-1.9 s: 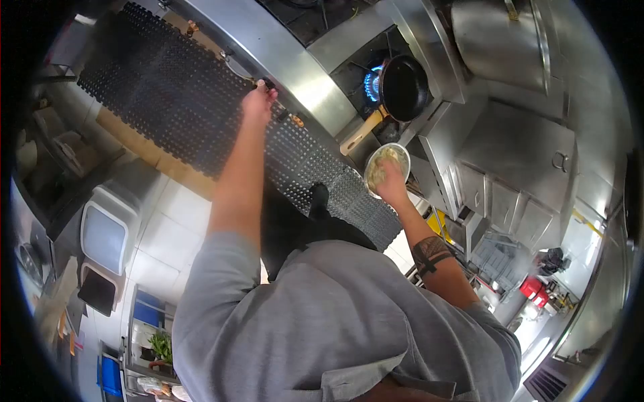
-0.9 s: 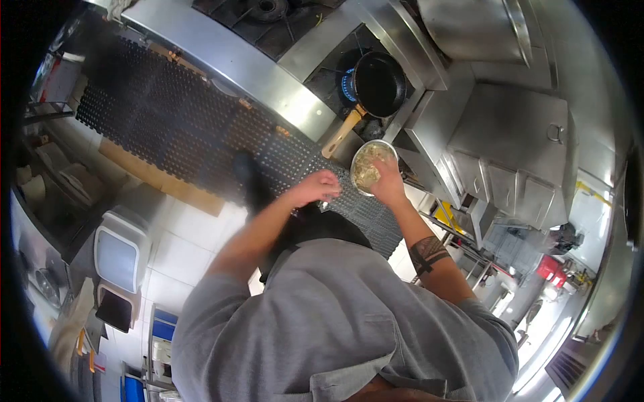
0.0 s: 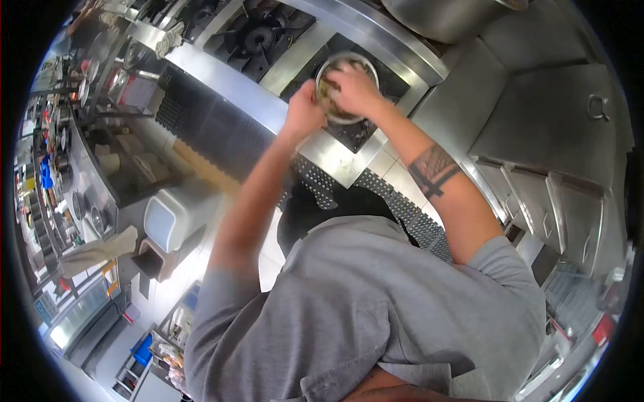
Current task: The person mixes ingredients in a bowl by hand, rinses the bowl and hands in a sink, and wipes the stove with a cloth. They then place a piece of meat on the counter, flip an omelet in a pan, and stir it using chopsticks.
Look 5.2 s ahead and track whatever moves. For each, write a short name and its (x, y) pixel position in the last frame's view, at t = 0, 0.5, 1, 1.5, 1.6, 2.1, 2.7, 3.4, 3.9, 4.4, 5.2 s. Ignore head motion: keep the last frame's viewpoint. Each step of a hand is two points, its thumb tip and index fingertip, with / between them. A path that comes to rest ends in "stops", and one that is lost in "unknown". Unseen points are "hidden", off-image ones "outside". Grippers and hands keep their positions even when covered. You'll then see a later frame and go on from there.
small steel mixing bowl: (346, 86) (351, 63) (345, 44) (338, 46) (338, 47) (335, 48) (357, 56) (343, 73) (466, 274) (547, 297) (549, 267)
omelet mixture with chopped vegetables: (336, 94) (344, 97) (342, 91) (342, 87) (343, 86) (349, 85) (358, 88) (358, 88) (358, 88) (358, 88) hidden
chrome faucet handle: hidden hidden hidden hidden hidden hidden hidden hidden hidden (581, 288) (578, 223)
left hand: (326, 100)/(323, 95) (328, 70)/(333, 60) (321, 55)/(325, 45) (311, 57)/(312, 48) (311, 58)/(311, 49) (306, 63)/(309, 53) (325, 71)/(331, 62) (331, 100)/(326, 90) (451, 268)/(446, 267) (547, 291)/(545, 290) (574, 228)/(580, 219)
right hand: (330, 88)/(326, 73) (341, 82)/(337, 78) (353, 93)/(345, 89) (346, 89)/(343, 85) (353, 85)/(350, 80) (349, 83)/(343, 77) (348, 79)/(338, 68) (381, 95)/(377, 87) (491, 274)/(488, 275) (542, 306)/(541, 304) (549, 277)/(547, 278)

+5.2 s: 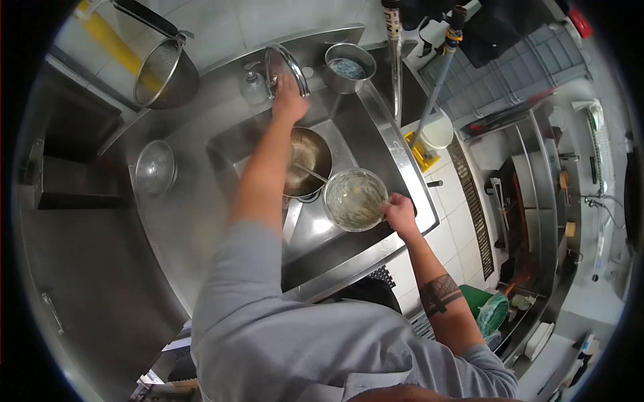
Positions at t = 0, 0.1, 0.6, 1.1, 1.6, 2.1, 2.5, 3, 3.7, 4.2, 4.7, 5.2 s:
small steel mixing bowl: (355, 199) (351, 190) (319, 145) (301, 137) (289, 140) (314, 137) (291, 152) (308, 139) (301, 143) (306, 139) (303, 128) (311, 134)
left hand: (300, 89)/(284, 68) (300, 98)/(292, 77) (303, 119)/(296, 113) (281, 139)/(277, 135) (270, 119)/(279, 132) (285, 137)/(287, 133) (268, 140)/(280, 145) (287, 124)/(287, 127) (274, 140)/(282, 138) (281, 139)/(284, 142) (298, 134)/(293, 129) (288, 131)/(293, 135)
right hand: (382, 201)/(385, 205) (378, 192)/(380, 194) (344, 138)/(344, 138) (291, 138)/(288, 140) (295, 147)/(295, 144) (303, 137)/(299, 135) (293, 160)/(293, 158) (309, 112)/(308, 114) (298, 138)/(301, 136) (295, 132)/(294, 132) (286, 118)/(288, 126) (297, 134)/(297, 135)

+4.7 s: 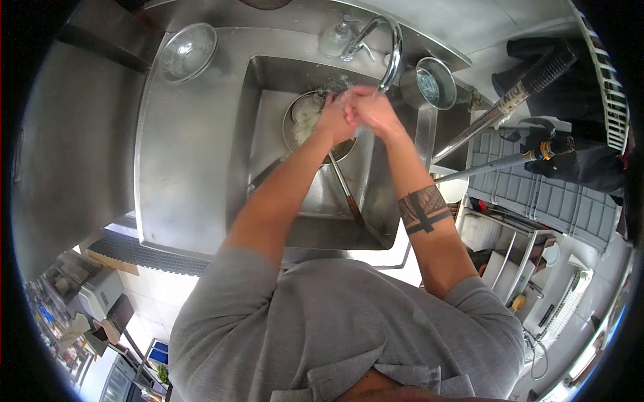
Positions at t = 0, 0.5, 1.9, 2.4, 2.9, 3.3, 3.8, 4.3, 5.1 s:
small steel mixing bowl: (354, 109) (354, 117) (297, 167) (303, 215) (328, 207) (155, 250) (85, 296) (71, 297) (65, 318)
chrome faucet handle: (364, 49) (364, 49) (371, 41) (319, 148) hidden hidden hidden hidden hidden
left hand: (344, 110)/(343, 101) (339, 101)/(339, 106) (275, 176)/(278, 154) (249, 297)/(224, 278) (159, 327)/(153, 320) (190, 356)/(193, 354) (182, 349)/(187, 348) (130, 361)/(132, 359) (114, 349)/(117, 349)
right hand: (348, 91)/(344, 99) (343, 108)/(342, 109) (374, 32)/(374, 33) (333, 205)/(334, 174) (337, 209)/(344, 207) (149, 261)/(152, 261) (83, 308)/(86, 309) (68, 309)/(70, 308) (66, 330)/(65, 327)

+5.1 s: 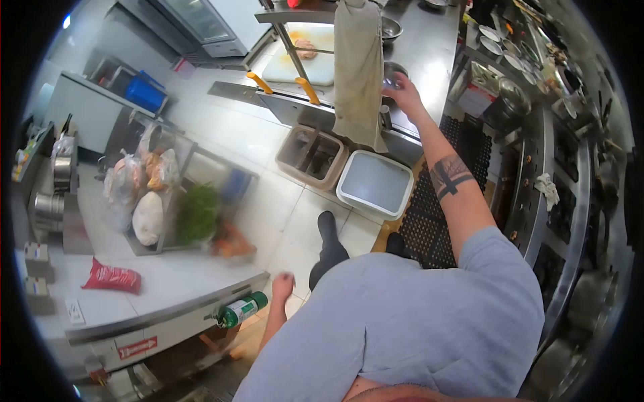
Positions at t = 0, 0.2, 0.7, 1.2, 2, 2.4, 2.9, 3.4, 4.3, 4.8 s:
long beige hand towel: (358, 75) (365, 71) (355, 86) (335, 78) (357, 88) (356, 90) (356, 90) (356, 90) hidden hidden
white wiping cloth: (546, 189) (546, 189) (546, 189) (546, 189) (546, 189) (546, 189) (546, 189) (528, 281) (543, 312) (532, 314)
left hand: (292, 271)/(293, 276) (297, 185)/(300, 185) (336, 96)/(350, 95) (314, 65)/(311, 45) (345, 148)/(345, 136) (318, 204)/(316, 196) (360, 260)/(352, 257) (443, 217)/(436, 216) (488, 179)/(485, 180) (495, 176)/(491, 176)
right hand: (385, 87)/(389, 81) (369, 89)/(362, 86) (332, 80)/(332, 72) (306, 96)/(296, 91) (354, 124)/(357, 130) (434, 230)/(440, 231) (545, 185)/(554, 179) (522, 274)/(533, 278) (544, 313)/(549, 311) (534, 313)/(535, 313)

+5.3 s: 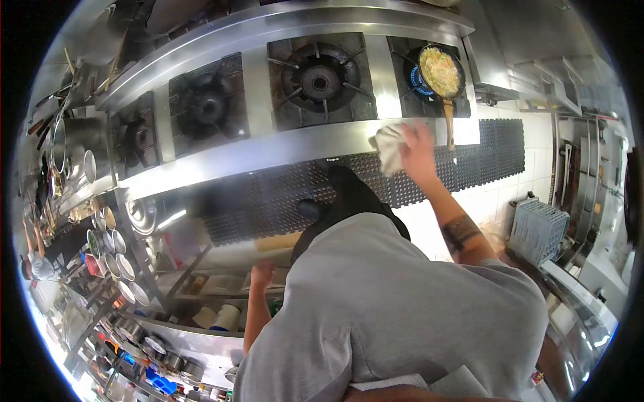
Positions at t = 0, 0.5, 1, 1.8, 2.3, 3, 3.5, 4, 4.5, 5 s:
white wiping cloth: (390, 147) (378, 29) (254, 44) (330, 36) (317, 13) (400, 5) (349, 17) (135, 83) (156, 80) (178, 94)
left hand: (273, 264)/(272, 263) (278, 273)/(280, 273) (296, 266)/(297, 265) (281, 256)/(281, 257) (281, 255)/(283, 254) (261, 247)/(262, 247) (210, 255)/(213, 254) (169, 262)/(173, 262) (180, 273)/(185, 273) (182, 264)/(185, 264)
right hand: (406, 145)/(403, 127) (374, 34)/(376, 26) (243, 46)/(240, 44) (364, 30)/(353, 23) (278, 17)/(276, 8) outside (314, 17)/(320, 10) (115, 100)/(118, 93) (128, 87)/(131, 80) (158, 124)/(161, 118)

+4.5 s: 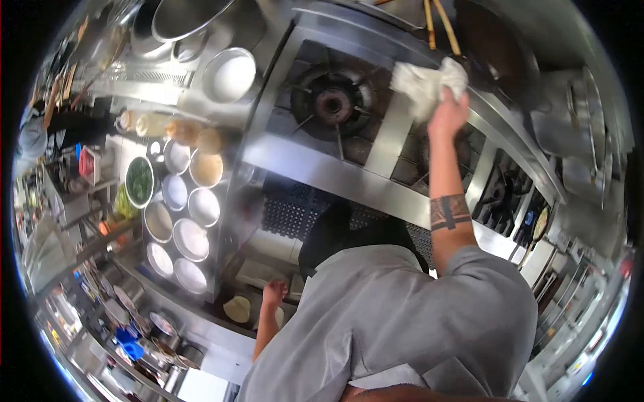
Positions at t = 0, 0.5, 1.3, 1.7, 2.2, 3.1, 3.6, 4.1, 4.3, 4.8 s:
black frying pan with wooden handle: (541, 223) (541, 223) (541, 223) (541, 223) (541, 223) (541, 223) (541, 223) (541, 223) (541, 223) (543, 236)
white wiping cloth: (428, 84) (410, 105) (342, 177) (481, 231) (510, 241) (464, 264) (488, 225) (485, 231) stops
left hand: (280, 278)/(284, 279) (281, 267)/(282, 266) (293, 277)/(291, 274) (342, 270)/(343, 270) (351, 301)/(351, 297) (403, 296)/(398, 291) (388, 278)/(384, 276) (474, 281)/(471, 277) (504, 290)/(501, 288) (524, 265)/(523, 264)
right hand: (444, 84)/(450, 79) (400, 130)/(400, 124) (362, 210)/(360, 195) (491, 251)/(499, 245) (514, 259)/(522, 256) (483, 274)/(487, 268) (504, 264)/(510, 258) (437, 335)/(430, 338) (421, 338)/(416, 340) (431, 351)/(429, 350)

